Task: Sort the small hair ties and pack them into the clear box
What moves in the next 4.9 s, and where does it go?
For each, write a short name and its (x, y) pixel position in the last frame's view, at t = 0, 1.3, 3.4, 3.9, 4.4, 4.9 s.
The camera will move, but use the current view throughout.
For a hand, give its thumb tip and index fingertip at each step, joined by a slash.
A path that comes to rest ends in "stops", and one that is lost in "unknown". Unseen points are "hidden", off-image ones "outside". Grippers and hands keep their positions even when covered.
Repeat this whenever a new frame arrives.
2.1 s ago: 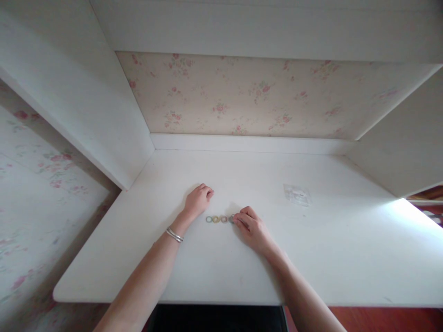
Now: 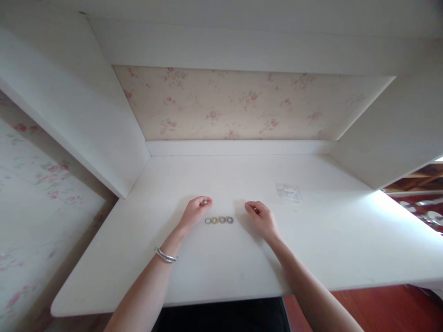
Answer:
clear compartment box: (289, 193) (256, 186) (209, 200) (213, 197) (215, 199) (216, 199)
clear box lid: (289, 191) (257, 184) (280, 193) (289, 199) stops
left hand: (211, 201)/(212, 202) (211, 200)/(209, 194) (216, 207)/(209, 187) (215, 206)/(209, 186) (215, 209)/(211, 189) (215, 209)/(214, 190)
right hand: (248, 205)/(245, 207) (249, 188)/(256, 180) (286, 191)/(283, 193) (297, 197)/(295, 198) (263, 204)/(260, 205) (242, 204)/(239, 209)

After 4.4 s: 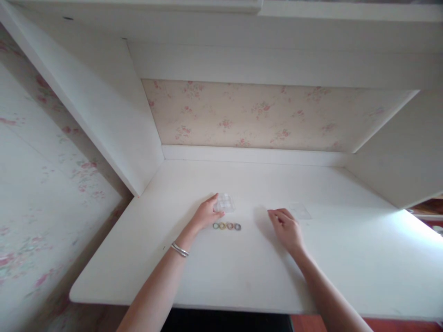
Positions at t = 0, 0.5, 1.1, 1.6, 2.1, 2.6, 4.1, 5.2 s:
green hair tie: (216, 225) (216, 225) (216, 225) (216, 225) (216, 225) (216, 225) (225, 209) (226, 211)
left hand: (224, 214)/(220, 195) (224, 214)/(223, 196) (225, 215)/(227, 203) (225, 212)/(227, 204) (224, 212)/(226, 204) (225, 213)/(224, 202) (213, 225)/(214, 229) (217, 210)/(216, 213)
right hand: (273, 213)/(269, 214) (251, 211)/(247, 217) (249, 214)/(244, 218) (248, 215)/(243, 220) (248, 217)/(243, 222) (241, 221)/(236, 224) (227, 208)/(225, 208) (241, 211)/(237, 212)

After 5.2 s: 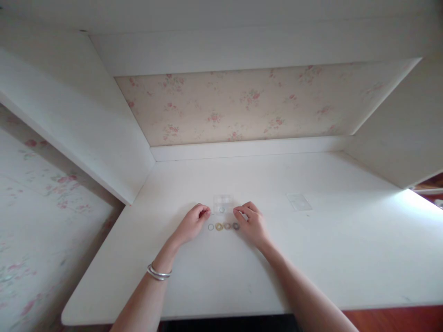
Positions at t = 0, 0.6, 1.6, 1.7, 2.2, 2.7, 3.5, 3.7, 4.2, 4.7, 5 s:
green hair tie: (211, 226) (211, 226) (213, 222) (222, 211) stops
yellow hair tie: (219, 226) (219, 226) (219, 226) (219, 226) (219, 226) (220, 228) (222, 227) (221, 227) (221, 210) (226, 208) (230, 211)
left hand: (211, 212)/(211, 215) (207, 203)/(208, 204) (203, 204)/(206, 205) (204, 205)/(206, 206) (215, 220)/(218, 224) (219, 229)/(222, 229) (220, 228)/(223, 231) (221, 226)/(222, 229) (219, 209)/(221, 210) (224, 205)/(227, 205) (214, 214)/(218, 214)
right hand: (237, 211)/(233, 212) (233, 216)/(230, 217) (216, 219)/(214, 221) (222, 211)/(220, 212) (231, 203)/(229, 204) (234, 205)/(232, 206) (232, 211)/(228, 212) (231, 212)/(227, 213) (224, 230)/(223, 233) stops

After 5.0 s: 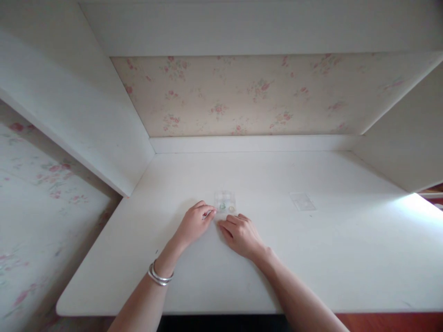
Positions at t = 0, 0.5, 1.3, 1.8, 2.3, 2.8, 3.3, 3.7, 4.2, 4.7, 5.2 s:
yellow hair tie: hidden (222, 223) (219, 215) (229, 205) stops
yellow hair tie: hidden hidden (218, 224) (218, 224) (218, 224) (218, 224) (220, 225) (219, 221) (231, 205) stops
left hand: (215, 210)/(219, 211) (219, 225)/(222, 225) (220, 216)/(222, 218) (230, 202)/(233, 203) (213, 207)/(216, 207) (212, 214)/(216, 215) (218, 227)/(220, 231) (219, 221)/(219, 225) (231, 203)/(232, 206) (221, 210)/(222, 211) (217, 214)/(220, 215)
right hand: (224, 226)/(222, 229) (235, 205)/(231, 206) (240, 208)/(236, 209) (223, 231)/(223, 232) (221, 227)/(224, 231) (226, 219)/(223, 219) (235, 205)/(232, 205) (244, 201)/(240, 202) (239, 214)/(236, 219) (233, 224)/(229, 225) (229, 225)/(226, 227)

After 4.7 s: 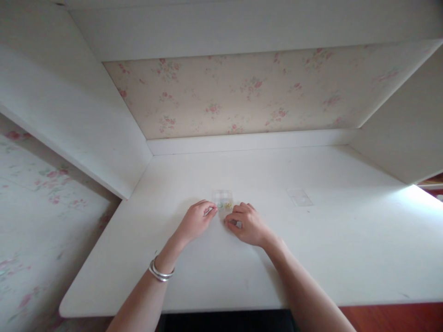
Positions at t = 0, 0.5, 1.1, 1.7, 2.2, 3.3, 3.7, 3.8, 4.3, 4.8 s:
pink hair tie: (226, 220) (223, 222) (230, 197) (226, 197) stops
pink hair tie: hidden hidden hidden (226, 223) (223, 223) (225, 216) (230, 197) stops
left hand: (217, 209)/(218, 210) (213, 213)/(216, 214) (224, 225)/(226, 223) (225, 224)/(228, 225) (223, 206)/(223, 206) (218, 213)/(221, 214) (223, 227)/(226, 226) (222, 228)/(225, 227) (221, 218)/(223, 221) (226, 195)/(228, 196)
right hand: (229, 222)/(226, 223) (226, 224)/(223, 226) (231, 198)/(229, 198) (239, 192)/(236, 193) (229, 226)/(227, 227) (229, 217)/(226, 220) (231, 195)/(228, 196) (230, 195)/(227, 196) (236, 198)/(233, 199) (224, 230)/(224, 232)

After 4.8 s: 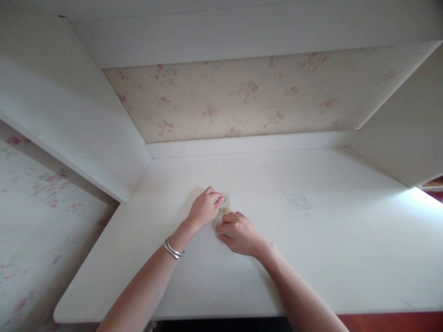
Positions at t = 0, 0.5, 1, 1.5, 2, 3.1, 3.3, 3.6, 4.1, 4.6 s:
pink hair tie: (219, 228) (219, 228) (219, 228) (218, 229) (216, 219) (225, 200) stops
gray hair tie: (229, 226) (229, 226) (229, 226) (229, 226) (229, 226) (229, 225) (226, 226) (224, 226) (216, 199) (217, 201)
left hand: (222, 199)/(225, 200) (214, 201)/(218, 201) (211, 218)/(216, 219) (215, 230)/(218, 233) (216, 221)/(217, 223) (212, 209)/(215, 211) (212, 215)/(215, 218) (213, 220)/(217, 223) (224, 235)/(226, 235) (225, 234)/(227, 232)
right hand: (221, 234)/(221, 237) (221, 231)/(222, 233) (221, 220)/(218, 223) (226, 199)/(223, 199) (235, 209)/(232, 211) (234, 228)/(230, 233) (230, 228)/(227, 234) (226, 226)/(223, 229) (217, 198)/(213, 198) (226, 201)/(224, 202)

